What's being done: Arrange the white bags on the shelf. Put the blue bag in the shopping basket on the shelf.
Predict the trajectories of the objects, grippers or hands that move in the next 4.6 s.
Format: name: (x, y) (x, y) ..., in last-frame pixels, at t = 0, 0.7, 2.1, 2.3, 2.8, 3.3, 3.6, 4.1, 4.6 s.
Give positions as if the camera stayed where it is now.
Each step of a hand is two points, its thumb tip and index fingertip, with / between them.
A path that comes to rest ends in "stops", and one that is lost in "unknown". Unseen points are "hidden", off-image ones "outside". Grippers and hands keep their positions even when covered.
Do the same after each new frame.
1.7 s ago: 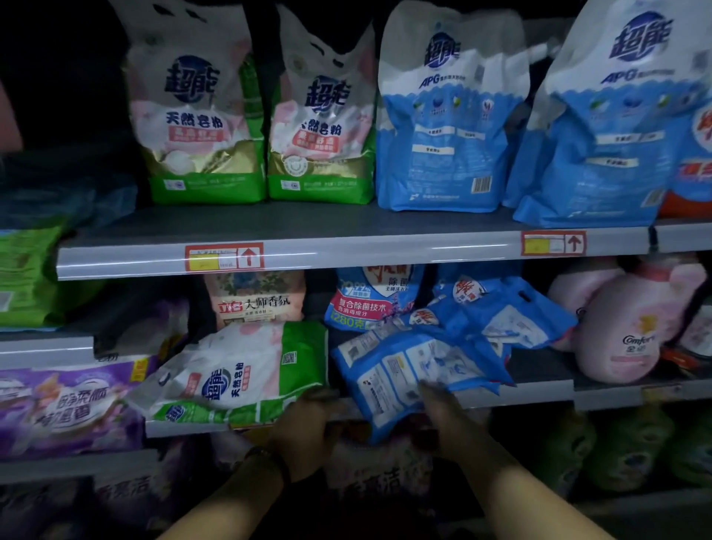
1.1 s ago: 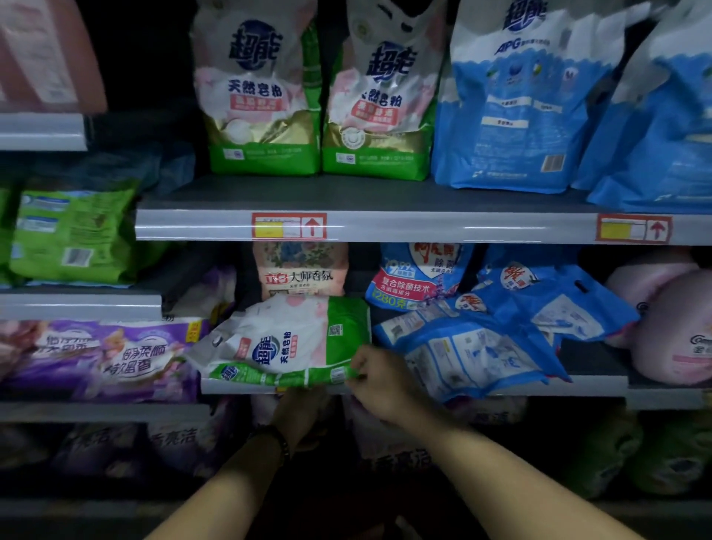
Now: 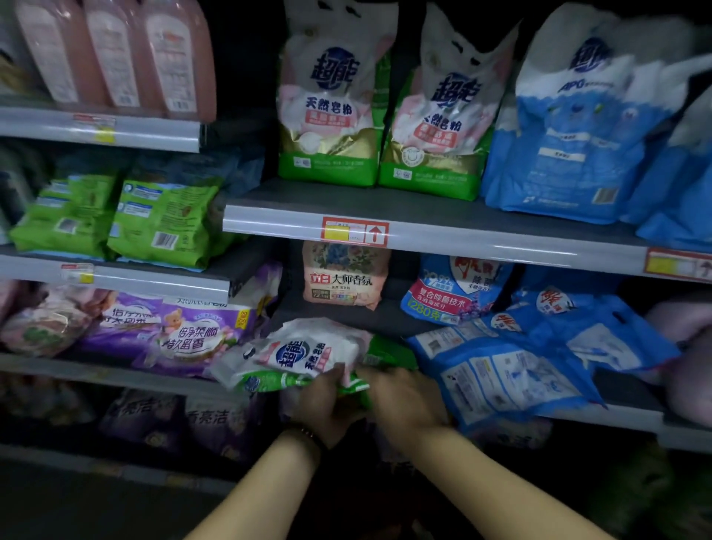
white and green soap powder bag: (311, 359) (319, 431) (335, 129) (329, 133) stops
left hand: (349, 364)/(362, 369) (305, 457)/(311, 427) (308, 129)/(262, 101) (358, 183)/(338, 135) (338, 180)/(339, 161) (405, 407)/(411, 381) outside outside outside
right hand: (363, 389)/(355, 370) (388, 437)/(386, 417) (359, 132)/(374, 148) (362, 138)/(387, 166) (367, 180)/(381, 163) (433, 464)/(433, 464) outside outside outside

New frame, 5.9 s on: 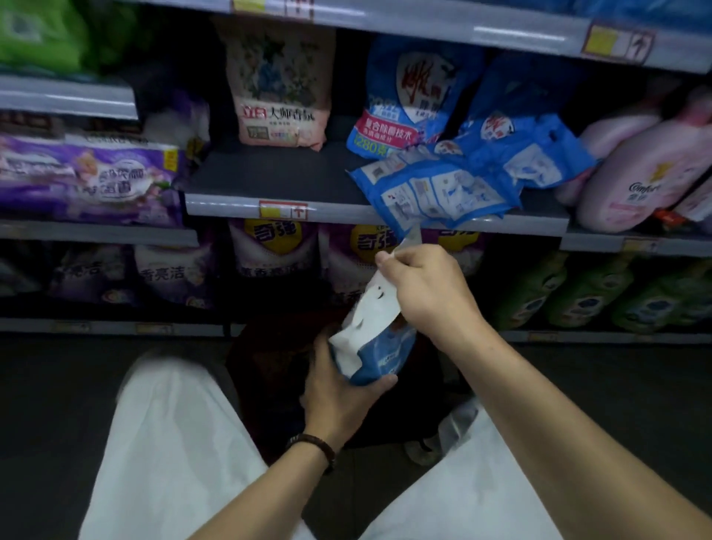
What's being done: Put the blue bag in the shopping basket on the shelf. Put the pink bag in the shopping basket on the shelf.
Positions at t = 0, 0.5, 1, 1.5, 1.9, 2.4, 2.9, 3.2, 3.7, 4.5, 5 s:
blue and white APG detergent pouch: (376, 323) (335, 259) outside outside outside outside outside outside stops
pink detergent bag: (314, 315) (314, 315) (314, 315) (314, 315) (314, 315) (314, 315) (314, 315) (314, 315) (314, 315) (301, 340) (285, 352)
left hand: (397, 378)/(348, 337) (328, 287)/(312, 275) (393, 47)/(373, 41) outside outside outside outside (452, 27)/(457, 16) (315, 308)/(318, 304) (305, 367)/(301, 360) (302, 374)/(299, 379)
right hand: (380, 247)/(398, 291) (410, 214)/(430, 201) (493, 128)/(500, 108) outside outside outside outside (479, 15)/outside (361, 282)/(364, 284) (332, 353)/(334, 331) (326, 356)/(326, 364)

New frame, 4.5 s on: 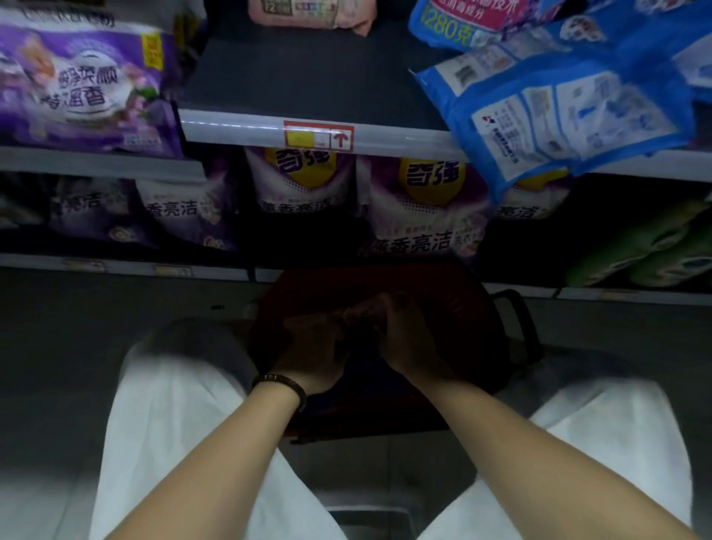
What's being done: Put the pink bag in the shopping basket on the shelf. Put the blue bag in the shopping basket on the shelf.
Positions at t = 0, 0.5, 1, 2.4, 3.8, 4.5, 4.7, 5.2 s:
pink detergent bag: (345, 323) (325, 333) (320, 343) outside (284, 28) stops
blue laundry powder bag: (367, 384) (367, 384) (367, 384) (367, 384) (367, 384) (355, 386) (359, 379) (368, 368)
left hand: (347, 347)/(341, 333) (343, 353)/(338, 355) (355, 384)/(348, 362) outside (329, 352)/(327, 336) (343, 360)/(334, 365) (336, 359)/(329, 367) (343, 355)/(330, 336)
right hand: (377, 327)/(379, 298) (369, 327)/(369, 334) (352, 308)/(355, 314) (346, 11)/outside (391, 368)/(388, 364) (375, 380)/(382, 362) (384, 361)/(384, 354) (404, 336)/(400, 344)

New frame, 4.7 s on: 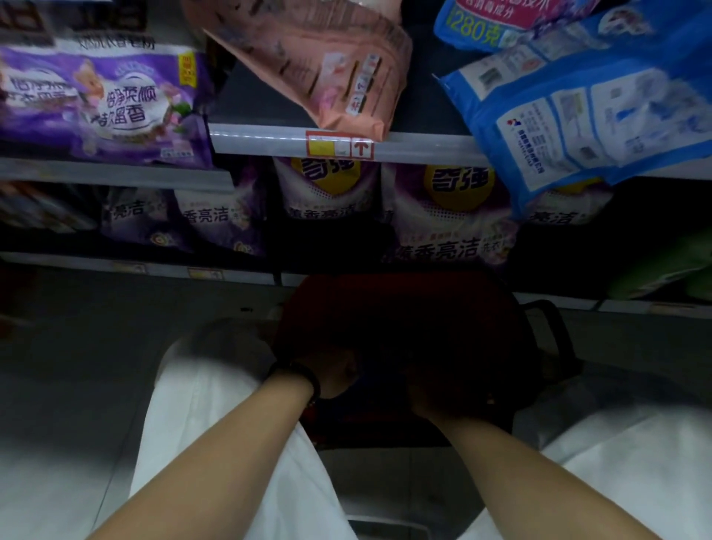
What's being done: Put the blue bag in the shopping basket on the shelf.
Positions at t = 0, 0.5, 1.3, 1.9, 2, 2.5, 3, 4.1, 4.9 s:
blue laundry powder bag: (376, 390) (384, 401) (528, 476) (661, 25) outside outside outside (507, 31) (507, 31)
left hand: (354, 368)/(347, 374) (360, 364)/(347, 344) (425, 353)/(419, 328) (421, 141)/(453, 168) (420, 119)/(448, 144) outside (475, 210)/(475, 216) (374, 368)/(380, 354) (418, 407)/(421, 378)
right hand: (404, 372)/(405, 364) (423, 347)/(420, 355) (499, 187)/(554, 278) (481, 287)/(536, 177) (474, 292)/(552, 149) (583, 63)/outside (520, 162)/(533, 90) (420, 394)/(424, 374) (452, 360)/(449, 366)

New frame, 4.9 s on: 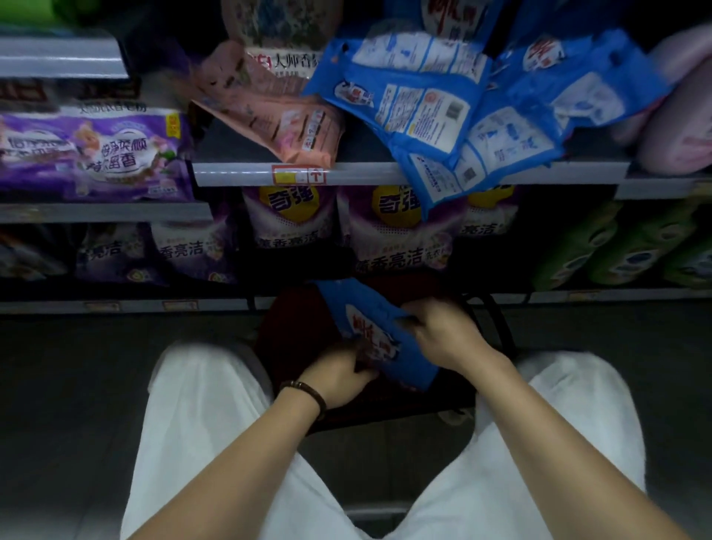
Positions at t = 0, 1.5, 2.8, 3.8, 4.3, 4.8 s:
blue laundry powder bag: (376, 334) (447, 89) (492, 54) stops
blue laundry powder bag: (584, 89) (584, 89) (584, 89) (693, 65) (690, 54) (635, 46)
left hand: (378, 368)/(380, 348) (451, 115)/(447, 119) (575, 118)/(571, 107) (568, 130)/(574, 109) (639, 141)/(623, 98) (611, 74)/(595, 65)
right hand: (398, 320)/(397, 327) (513, 120)/(555, 88) (593, 128)/(589, 134) outside outside (662, 71)/(666, 51)

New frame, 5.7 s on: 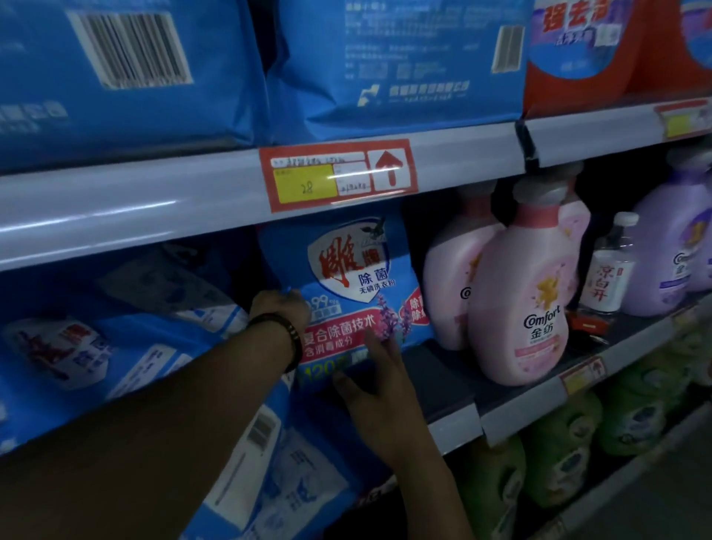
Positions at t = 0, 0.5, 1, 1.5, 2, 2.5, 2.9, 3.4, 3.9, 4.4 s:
blue laundry powder bag: (145, 362) (145, 362) (145, 362) (145, 362) (153, 404) (239, 372) (361, 338) (368, 329) (358, 307) (352, 309)
blue laundry powder bag: (345, 292) (339, 282) (335, 281) (331, 288) (329, 299) (329, 299) hidden hidden hidden hidden
left hand: (299, 289)/(296, 307) (340, 364)/(359, 331) (335, 410)/(345, 362) (342, 441)/(334, 365) (107, 495)/(57, 478) (277, 444)/(267, 398) (299, 450)/(259, 389) (329, 417)/(325, 356) (319, 410)/(299, 385) (350, 458)/(354, 402)
right hand: (334, 372)/(355, 323) (340, 383)/(331, 336) (330, 349)/(336, 324) (303, 349)/(313, 329) outside/(212, 399) (267, 470)/(305, 378) (394, 434)/(414, 368) (431, 404)/(432, 348) (408, 375)/(459, 344) (364, 396)/(387, 360)

